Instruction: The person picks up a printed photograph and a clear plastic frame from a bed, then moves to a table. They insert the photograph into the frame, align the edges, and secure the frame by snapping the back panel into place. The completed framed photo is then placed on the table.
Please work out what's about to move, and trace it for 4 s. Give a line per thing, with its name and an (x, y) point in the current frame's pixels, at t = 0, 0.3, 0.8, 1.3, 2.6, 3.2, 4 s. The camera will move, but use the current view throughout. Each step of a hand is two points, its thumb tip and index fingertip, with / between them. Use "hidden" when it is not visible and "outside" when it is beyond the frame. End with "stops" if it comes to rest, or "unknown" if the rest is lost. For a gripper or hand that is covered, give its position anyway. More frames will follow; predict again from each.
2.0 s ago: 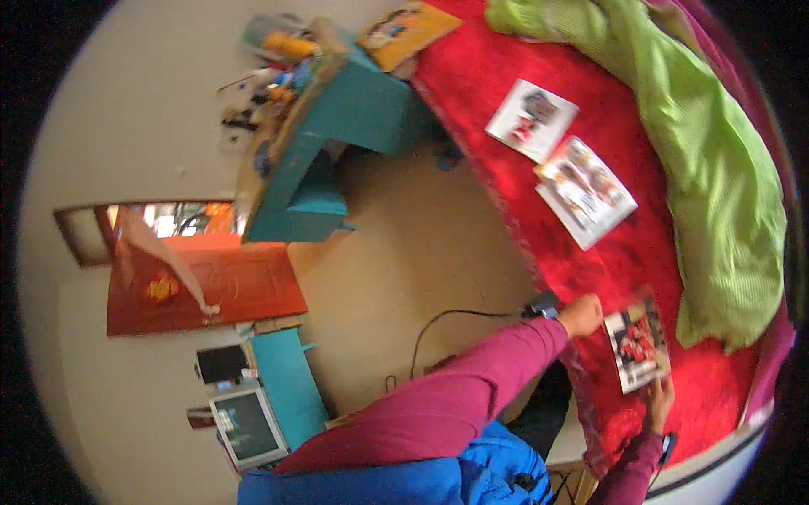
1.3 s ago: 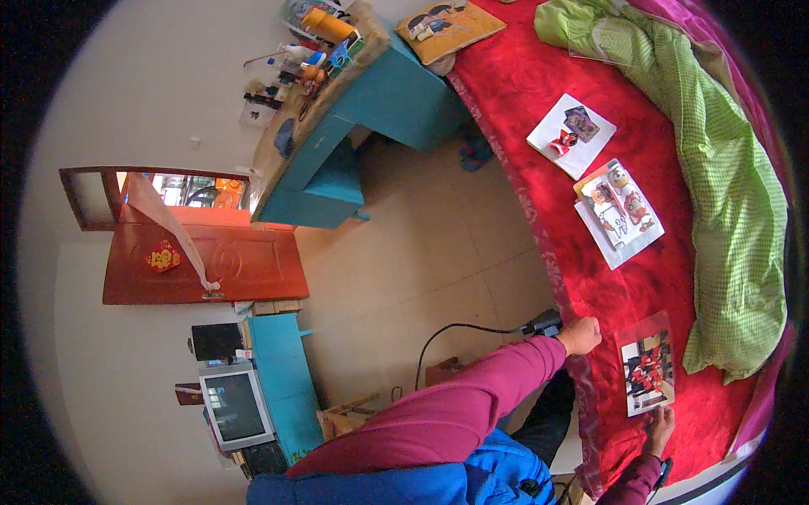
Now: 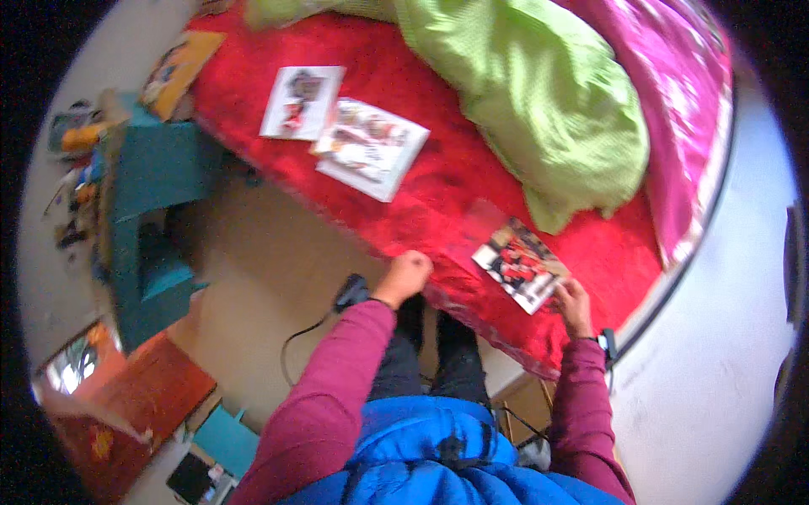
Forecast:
group photograph of people in red: (521, 265) (532, 274) (498, 256) (494, 256) (501, 265) (478, 238) (479, 237)
clear plastic frame panel: (493, 247) (493, 247) (478, 242) (486, 251) (471, 234) stops
left hand: (427, 263)/(426, 267) (428, 264)/(425, 266) (435, 245)/(431, 237) (449, 238)/(444, 230) (416, 223)/(418, 212) (430, 220)/(424, 213) (433, 221)/(425, 216)
right hand: (558, 287)/(554, 286) (564, 296)/(562, 297) (534, 273)/(531, 275) (529, 274)/(527, 276) (536, 289)/(533, 291) (510, 262)/(507, 262) (512, 262)/(513, 268)

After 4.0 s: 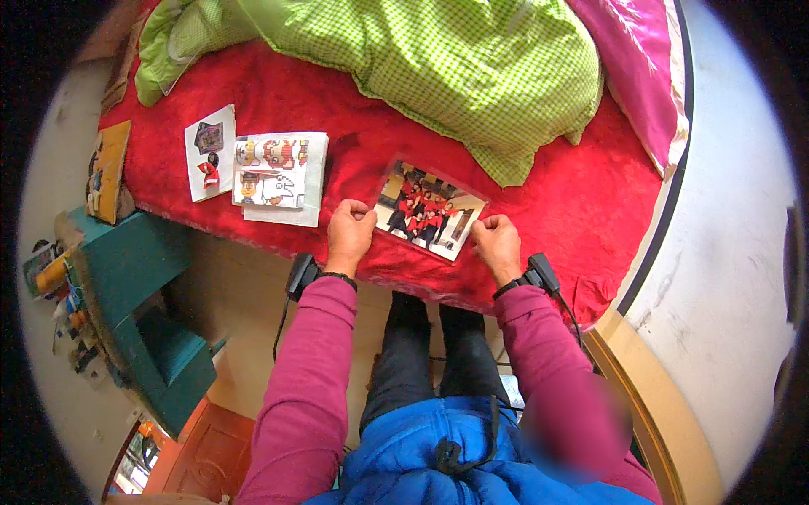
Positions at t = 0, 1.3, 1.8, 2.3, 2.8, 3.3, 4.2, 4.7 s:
right hand: (478, 222)/(483, 229) (477, 219)/(481, 227) (477, 219)/(481, 227) (478, 218)/(484, 226) (477, 218)/(481, 227) (477, 218)/(480, 227) (510, 235)/(506, 242) (602, 297)/(599, 304)

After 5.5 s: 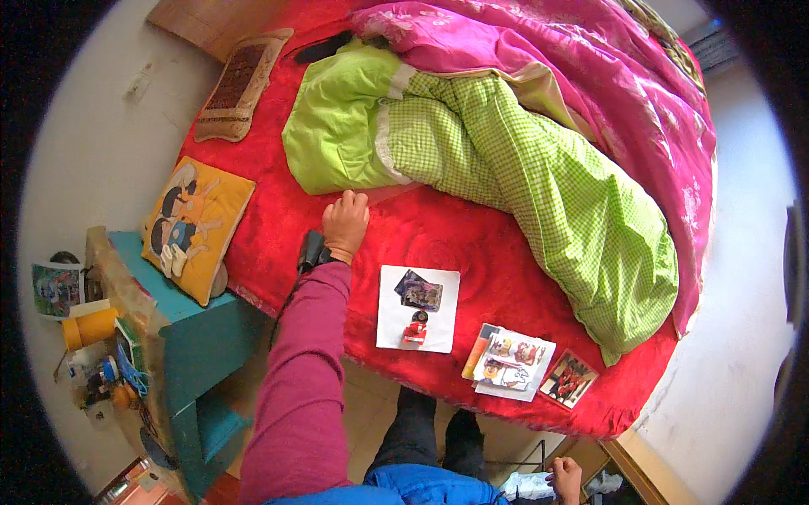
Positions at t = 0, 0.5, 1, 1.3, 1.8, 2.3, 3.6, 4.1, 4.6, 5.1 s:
clear plastic frame panel: (383, 184) (375, 140) (572, 474) outside outside outside (631, 465) (599, 401) (599, 389) (599, 388)
left hand: (366, 207)/(361, 203) (339, 129)/(333, 127) (389, 419)/(383, 416) (532, 503)/(533, 502) outside outside (566, 448)/(563, 439) (542, 378)/(538, 371) (535, 370)/(529, 361) (534, 368)/(528, 361)
right hand: (555, 460)/(551, 466) (545, 461)/(542, 468) (558, 456)/(553, 456) (589, 464)/(582, 467) (589, 470)/(578, 473) (567, 473)/(560, 475) (611, 448)/(610, 446) (579, 396)/(579, 392) (581, 387)/(581, 383) (581, 386)/(580, 383)

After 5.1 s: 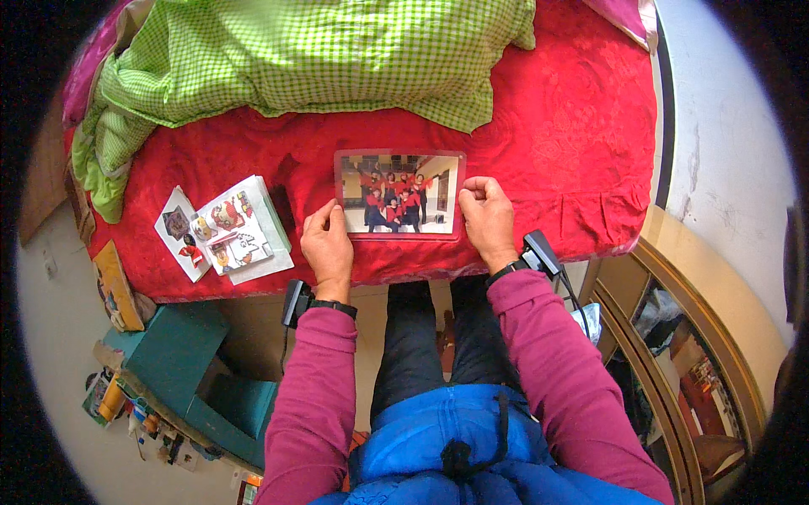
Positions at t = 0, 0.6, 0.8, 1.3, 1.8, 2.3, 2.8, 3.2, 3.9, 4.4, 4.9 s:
group photograph of people in red: (399, 194) (401, 193) (401, 194) (402, 192) (426, 256) outside outside outside (215, 471) (211, 460) (204, 460)
clear plastic frame panel: (399, 194) (401, 193) (401, 194) (402, 192) (426, 256) outside outside outside (215, 471) (211, 460) (204, 460)
clear plastic frame panel: (399, 194) (401, 193) (402, 194) (403, 192) (427, 248) (340, 485) outside (263, 502) (216, 464) (211, 455) (206, 454)
left hand: (336, 208)/(331, 202) (336, 206)/(331, 201) (337, 205)/(331, 200) (339, 205)/(335, 202) (342, 268)/(349, 261) (264, 478)/(279, 476) outside (265, 504)/(271, 502) (264, 493)/(265, 489) (225, 492)/(226, 490) (207, 470)/(209, 468)
right hand: (464, 191)/(466, 186) (468, 186)/(470, 180) (469, 185)/(470, 182) (468, 184)/(468, 182) (510, 227)/(506, 221) (428, 472)/(407, 461) outside (232, 495)/(242, 490) (201, 461)/(206, 459) (203, 460)/(207, 456) (207, 456)/(205, 454)

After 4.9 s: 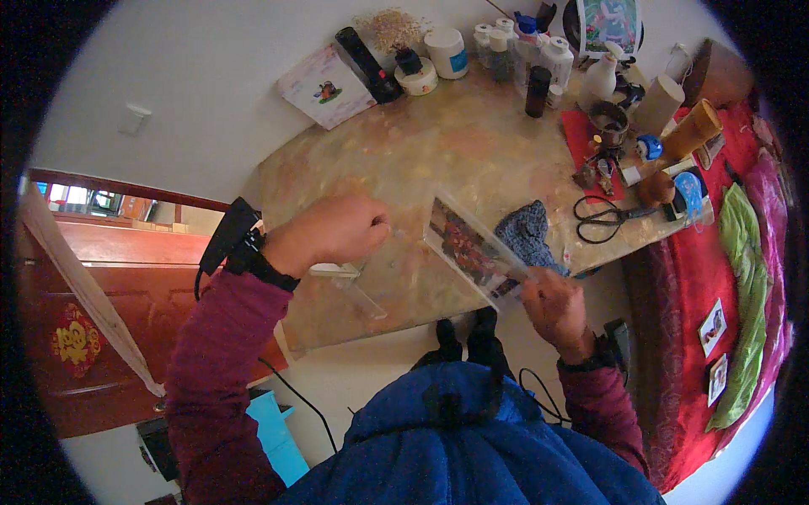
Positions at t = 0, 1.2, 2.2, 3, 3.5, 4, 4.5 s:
group photograph of people in red: (473, 251) (461, 263) (451, 247) (446, 263) (377, 277) (374, 287) (376, 288)
clear plastic frame panel: (473, 251) (461, 263) (451, 247) (446, 263) (377, 277) (374, 287) (376, 288)
clear plastic frame panel: (473, 251) (461, 263) (451, 247) (446, 263) (377, 277) (374, 287) (376, 288)
left hand: (384, 232)/(377, 230) (412, 231)/(411, 228) (392, 269)/(390, 266) (234, 238)/(237, 249) (267, 257)/(269, 261) (332, 305)/(339, 307) (304, 292)/(311, 293)
right hand: (526, 286)/(530, 280) (486, 287)/(495, 282) (488, 287)/(491, 280) (487, 291)/(492, 289) (410, 307)/(414, 305) (414, 307)/(414, 304) (416, 312)/(417, 309)

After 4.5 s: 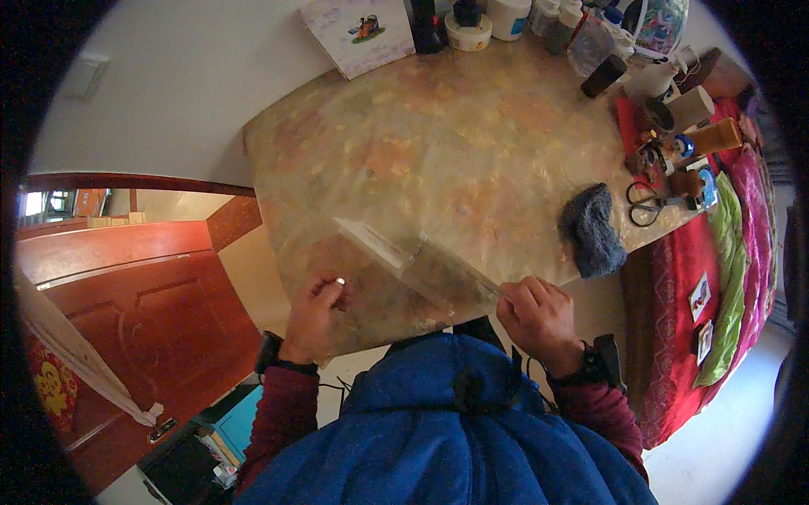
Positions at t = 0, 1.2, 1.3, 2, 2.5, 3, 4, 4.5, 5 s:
left hand: (336, 284)/(343, 283) (334, 215)/(335, 215) (344, 263)/(347, 260) (390, 281)/(400, 271) (399, 280)/(404, 274) (403, 278)/(405, 271) (399, 280)/(404, 271) (395, 284)/(395, 272) (398, 285)/(397, 271)
right hand: (505, 300)/(510, 297) (514, 305)/(513, 296) (515, 305)/(514, 297) (508, 298)/(513, 294) (502, 300)/(509, 299) (503, 303)/(510, 301) (492, 315)/(502, 316) (491, 327)/(496, 318) (498, 319)/(503, 313)

